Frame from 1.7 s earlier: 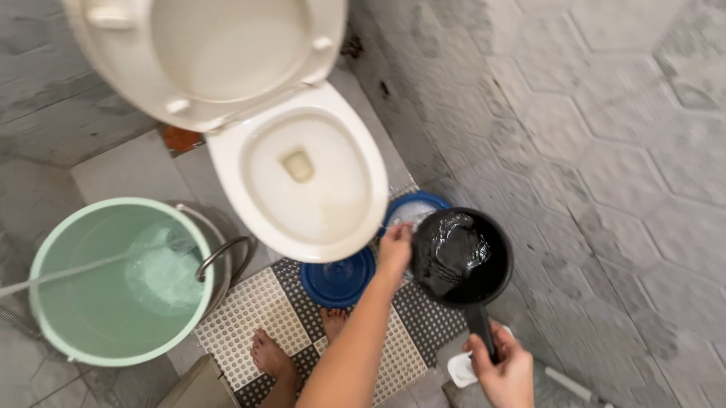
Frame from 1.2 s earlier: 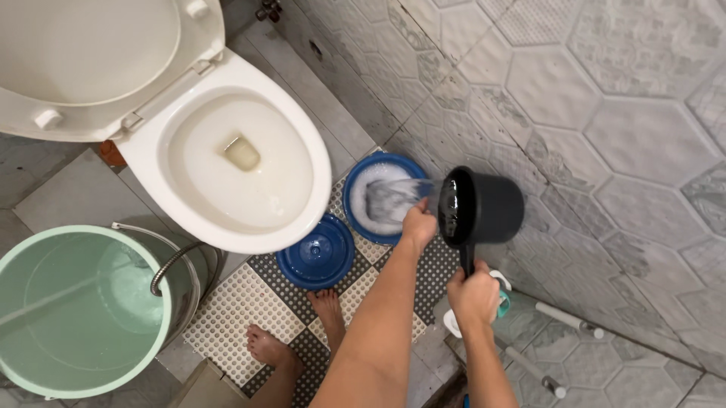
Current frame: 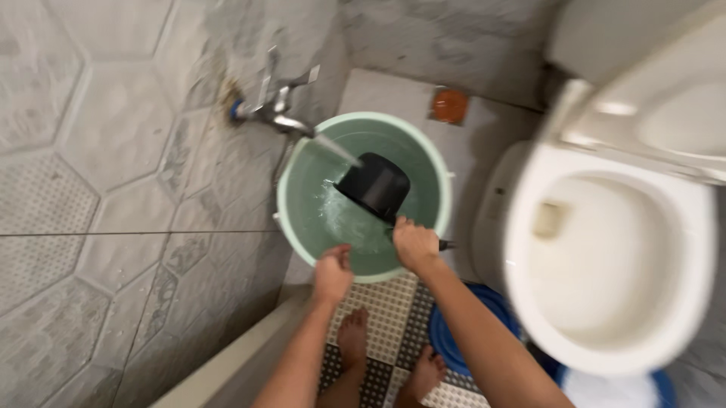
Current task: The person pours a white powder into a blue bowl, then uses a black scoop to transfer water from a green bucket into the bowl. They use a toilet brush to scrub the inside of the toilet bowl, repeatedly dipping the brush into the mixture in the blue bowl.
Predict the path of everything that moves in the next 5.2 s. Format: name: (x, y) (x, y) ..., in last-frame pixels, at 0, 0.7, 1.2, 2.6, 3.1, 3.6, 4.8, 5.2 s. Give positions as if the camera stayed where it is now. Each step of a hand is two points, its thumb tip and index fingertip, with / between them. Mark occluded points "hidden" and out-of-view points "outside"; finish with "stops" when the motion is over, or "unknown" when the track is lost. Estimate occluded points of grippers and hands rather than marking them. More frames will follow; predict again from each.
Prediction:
black plastic water scoop: (374, 187) (349, 213) (354, 216) outside outside (517, 202) (343, 171) (343, 171)
left hand: (344, 254)/(347, 248) (323, 238)/(325, 232) (285, 226)/(289, 221) (686, 193)/(673, 203) outside (458, 210)/(452, 201) (455, 315)/(448, 314) outside
right hand: (406, 239)/(407, 227) (365, 227)/(372, 225) (413, 264)/(413, 270) outside outside (587, 309)/(594, 302) (489, 334)/(485, 329) outside

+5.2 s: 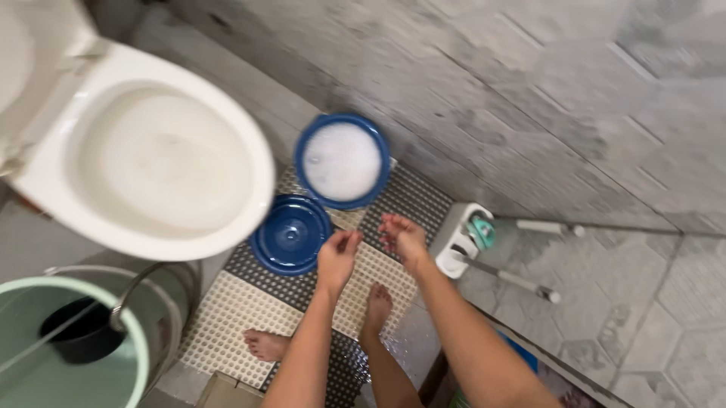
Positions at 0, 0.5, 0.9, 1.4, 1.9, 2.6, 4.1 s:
white long-handled toilet brush: (503, 274) (503, 274) (492, 272) (504, 273) (285, 203) (304, 215) (322, 200)
left hand: (356, 235)/(359, 235) (469, 193)/(469, 194) (483, 223)/(482, 225) (395, 253)/(397, 255) (227, 263)/(238, 262) (202, 281)/(182, 283) (236, 238)/(227, 238)
right hand: (388, 222)/(383, 222) (517, 216)/(513, 215) (533, 284)/(531, 271) (593, 297)/(563, 275) (287, 238)/(276, 223) (264, 245)/(253, 224) (255, 197)/(242, 188)

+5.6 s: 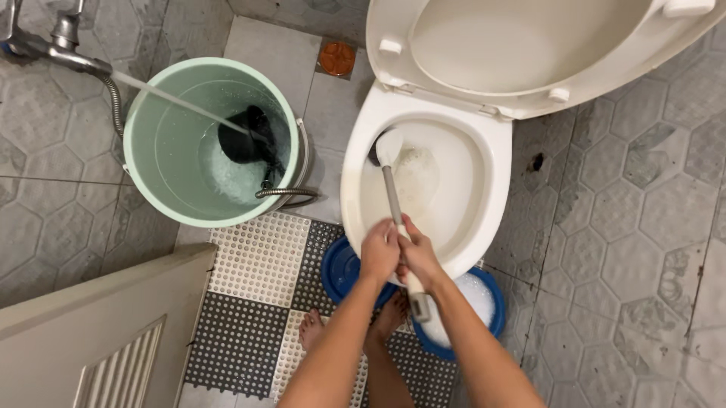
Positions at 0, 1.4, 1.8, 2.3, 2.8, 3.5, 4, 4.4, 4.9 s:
white long-handled toilet brush: (397, 215) (398, 245) (438, 250) (480, 216) (474, 213) (452, 190) (450, 185) (435, 190) (404, 200)
left hand: (393, 228)/(388, 218) (373, 255)/(370, 244) (391, 279)/(389, 271) (398, 274)/(395, 274) (406, 267)/(403, 267) (391, 241)/(389, 235) (385, 232)/(383, 224) (401, 223)/(401, 216) (372, 205)/(373, 195)
right hand: (398, 241)/(403, 217) (396, 263)/(404, 239) (442, 279)/(439, 247) (493, 269)/(479, 234) (486, 255)/(475, 220) (474, 204)/(463, 208) (467, 201)/(473, 204) (447, 198)/(451, 202) (412, 199)/(408, 217)

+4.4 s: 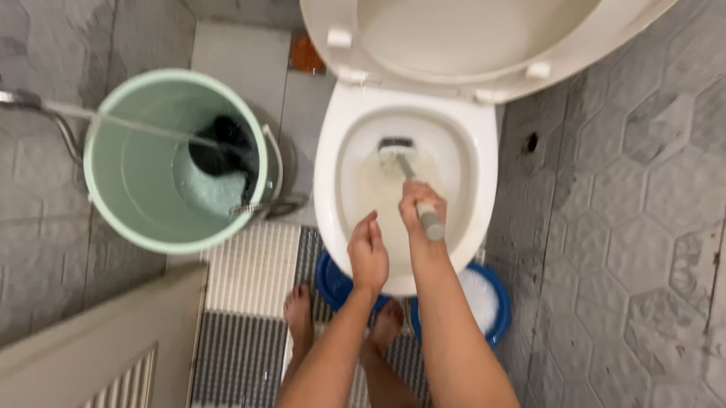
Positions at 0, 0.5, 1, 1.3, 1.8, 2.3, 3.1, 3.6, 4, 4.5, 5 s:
white long-handled toilet brush: (412, 181) (370, 200) (388, 204) (356, 251) (394, 239) (392, 239) (389, 263) (394, 239) (407, 227) (416, 234) (443, 254)
left hand: (373, 224)/(376, 215) (337, 210)/(340, 198) (314, 219)/(320, 207) (296, 212)/(304, 201) (311, 221)/(317, 212) (333, 219)/(332, 205) (342, 232)/(346, 225) (365, 236)/(367, 230) (364, 235)/(367, 229) (359, 231)/(362, 224) (351, 225)/(355, 218)
right hand: (425, 189)/(431, 192) (379, 198)/(375, 219) (381, 211)/(382, 208) (357, 284)/(363, 256) (402, 263)/(400, 232) (393, 257)/(395, 227) (395, 290)/(393, 250) (392, 257)/(396, 227) (407, 243)/(412, 218) (416, 243)/(417, 220) (449, 272)/(442, 238)

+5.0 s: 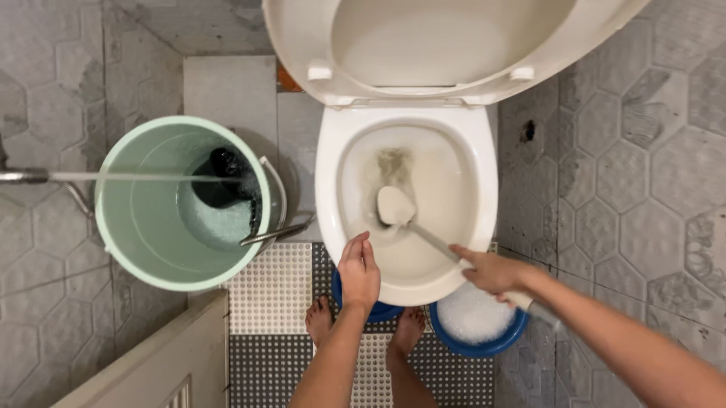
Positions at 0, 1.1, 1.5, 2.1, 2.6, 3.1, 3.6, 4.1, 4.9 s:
white long-handled toilet brush: (456, 256) (443, 227) (453, 220) (429, 226) (403, 204) (412, 188) (422, 178) (463, 174) (448, 196)
left hand: (363, 241)/(365, 233) (353, 243)/(356, 235) (365, 240)/(368, 233) (370, 244)/(373, 239) (395, 240)/(394, 238) (458, 237)/(442, 243) (472, 213)/(461, 234) (547, 233)/(527, 250) (498, 269)/(486, 269)
right hand: (464, 274)/(453, 241) (458, 269)/(444, 237) (476, 259)/(459, 223) (444, 256)/(430, 218) (408, 198)/(392, 210) (428, 206)/(416, 194) (438, 182)/(430, 187) (480, 179)/(475, 181) (460, 193)/(467, 215)

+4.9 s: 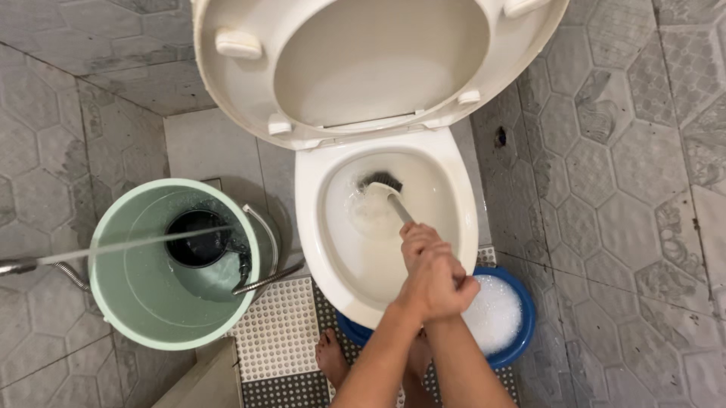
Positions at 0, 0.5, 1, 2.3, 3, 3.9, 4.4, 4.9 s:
white long-handled toilet brush: (410, 223) (411, 232) (434, 253) (444, 269) (427, 246) (443, 265) (436, 236) (444, 261)
left hand: (468, 286)/(459, 287) (482, 297)/(469, 294) (525, 338)/(504, 329) (379, 336)/(384, 342) (411, 300)/(402, 279) (392, 305)/(385, 284) (393, 313)/(390, 290) (363, 345)/(364, 324)
right hand: (419, 218)/(430, 238) (425, 231)/(423, 232) (460, 249)/(456, 249) (488, 287)/(453, 262) (438, 259)/(426, 241) (456, 277)/(441, 253) (460, 250)/(438, 229) (476, 281)/(451, 254)

